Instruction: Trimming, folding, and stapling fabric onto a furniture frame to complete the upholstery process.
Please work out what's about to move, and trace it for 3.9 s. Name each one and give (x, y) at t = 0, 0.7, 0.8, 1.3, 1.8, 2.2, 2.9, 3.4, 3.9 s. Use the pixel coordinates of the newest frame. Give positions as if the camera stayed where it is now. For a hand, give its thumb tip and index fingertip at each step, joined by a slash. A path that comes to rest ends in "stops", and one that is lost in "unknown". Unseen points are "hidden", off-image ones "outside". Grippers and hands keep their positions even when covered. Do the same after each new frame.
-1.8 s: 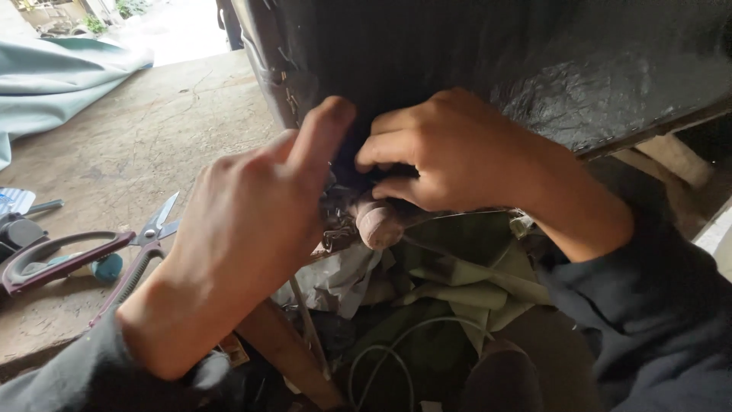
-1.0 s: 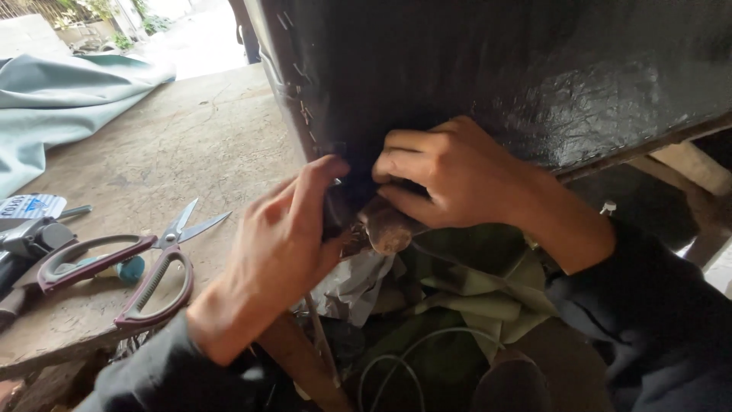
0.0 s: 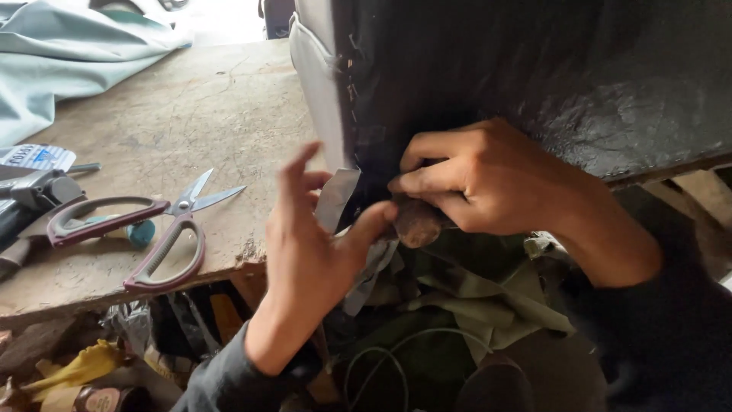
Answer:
small flap of grey and black fabric: (336, 199) (348, 204) (346, 204) (341, 204) (338, 209) (355, 209) (354, 205) (361, 205) (362, 231)
left hand: (385, 211)/(314, 154) (368, 203)/(336, 226) (367, 204)/(334, 232) (344, 215)/(337, 221) (345, 223)/(321, 200) (350, 226)/(373, 250) (358, 216)/(367, 246) (362, 213)/(348, 265) (355, 254)/(355, 284)
right hand: (418, 190)/(390, 190) (444, 187)/(409, 174) (446, 191)/(402, 175) (371, 171)/(362, 173) (372, 158)/(350, 181) (375, 159)/(361, 182) (365, 168)/(366, 184) (418, 239)/(431, 231) (375, 214)/(396, 230)

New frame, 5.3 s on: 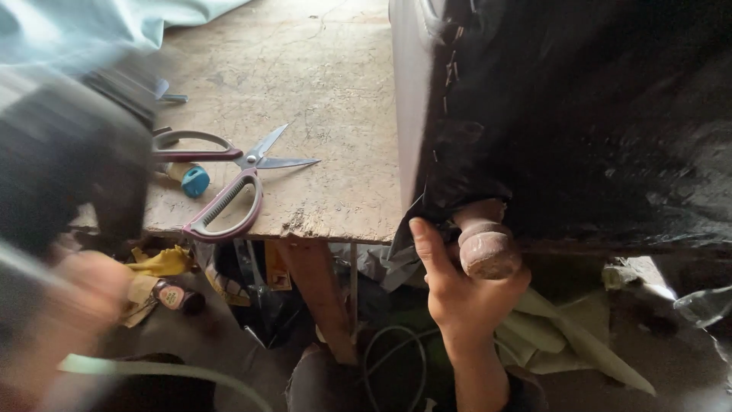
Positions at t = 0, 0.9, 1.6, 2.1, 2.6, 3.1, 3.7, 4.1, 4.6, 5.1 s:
scissors with maroon and grey handles: (234, 169) (234, 169) (234, 169) (234, 169) (234, 169) (234, 169) (234, 169) (234, 169) (243, 162) (249, 148)
pneumatic staple gun: (74, 154) (389, 310) (362, 313) (362, 311) (350, 336) (116, 160) (74, 126) stops
small flap of grey and black fabric: (407, 229) hidden hidden hidden hidden (402, 239) (412, 248) (409, 240) (406, 238) (429, 239)
left hand: (91, 284)/(90, 240) (340, 373)/(361, 262) (310, 362)/(324, 280) (321, 338)/(319, 264) (294, 384)/(322, 264) (119, 199)/(117, 151) (115, 160)/(83, 140) (238, 202)/(222, 138) (224, 177)/(220, 190) (249, 184)/(264, 148)
right hand: (416, 221)/(457, 265) (436, 250)/(453, 277) (449, 248)/(444, 272) (425, 243)/(447, 267) (428, 252)/(453, 287) (393, 288)/(402, 272) (398, 280)/(386, 284) (384, 266)/(432, 259) (376, 262)/(417, 254) (424, 269)/(439, 265)

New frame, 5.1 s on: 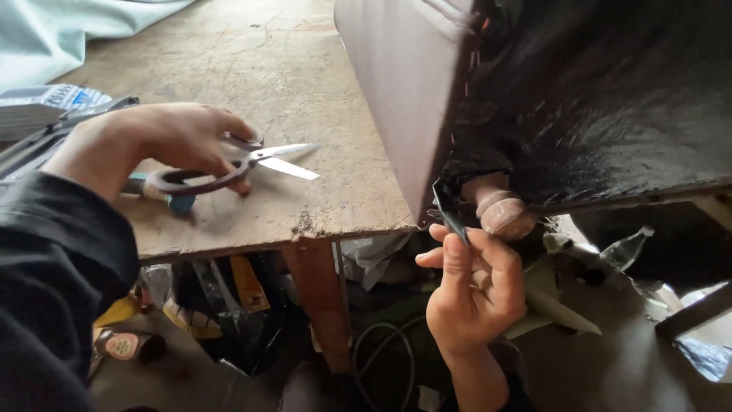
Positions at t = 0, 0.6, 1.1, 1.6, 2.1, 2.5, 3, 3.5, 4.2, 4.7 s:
scissors with maroon and grey handles: (234, 159) (263, 127) (370, 129) (358, 134) (329, 129) (152, 104) (249, 120) stops
pneumatic staple gun: (46, 140) (46, 140) (46, 140) hidden hidden hidden (56, 152) (161, 202) (354, 292) (340, 297)
small flap of grey and black fabric: (451, 215) (429, 226) (431, 221) (426, 225) (364, 265) hidden hidden hidden hidden hidden
left hand: (251, 193)/(254, 156) (281, 70)/(243, 87) (376, 57)/(389, 86) (369, 69)/(325, 102) (327, 76)/(314, 90) (184, 129)/(138, 123) (115, 164)/(51, 169) unknown
right hand: (454, 242)/(467, 235) (447, 248)/(402, 236) (425, 244)/(411, 259) (412, 244)/(403, 267) (359, 287)/(353, 282) (456, 246)/(543, 214) (434, 195)/(497, 177) (457, 197)/(504, 172) (462, 202)/(488, 179) (440, 181)/(512, 171)

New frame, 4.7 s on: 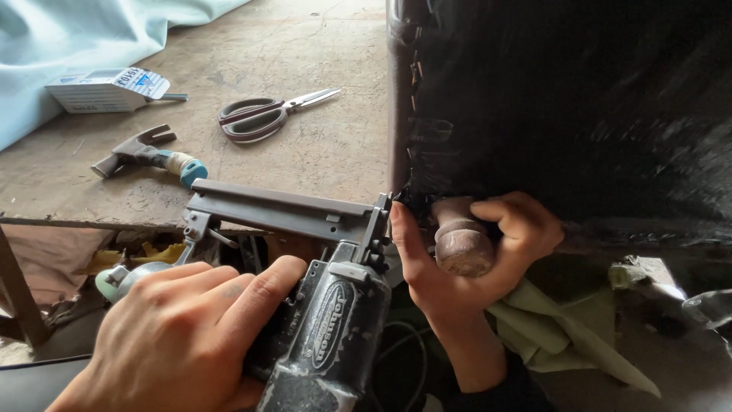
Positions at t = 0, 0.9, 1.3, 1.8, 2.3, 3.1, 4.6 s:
pneumatic staple gun: (297, 300) (309, 287) (320, 305) (339, 314) (355, 300) (332, 300) (345, 314)
left hand: (287, 351)/(298, 264) (269, 335)/(308, 244) (316, 358)/(318, 265) (305, 374)/(319, 274) (317, 371)/(330, 266) (291, 373)/(309, 262) (300, 384)/(319, 291)
right hand: (400, 205)/(476, 209) (419, 214)/(481, 211) (435, 235)/(475, 207) (456, 246)/(472, 206) (460, 237)/(472, 205) (439, 250)/(471, 208) (434, 242)/(459, 206)

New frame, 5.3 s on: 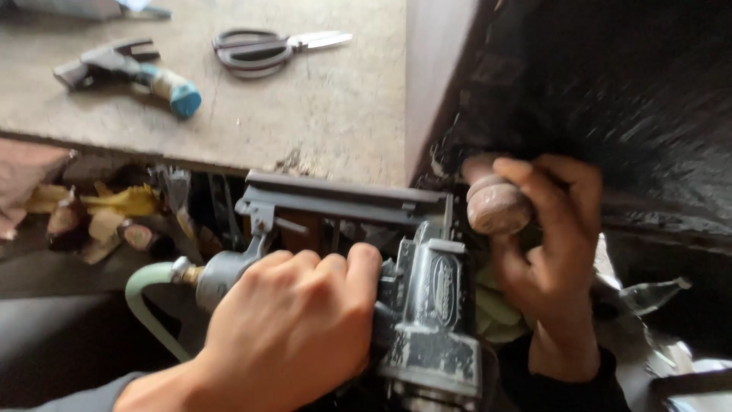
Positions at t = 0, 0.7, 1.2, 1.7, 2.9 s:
pneumatic staple gun: (395, 286) (431, 312) (459, 292) (453, 297) (438, 290)
left hand: (337, 296)/(350, 286) (430, 365)/(413, 282) (460, 339)/(431, 273) (453, 338)/(428, 264) (425, 340)/(406, 265)

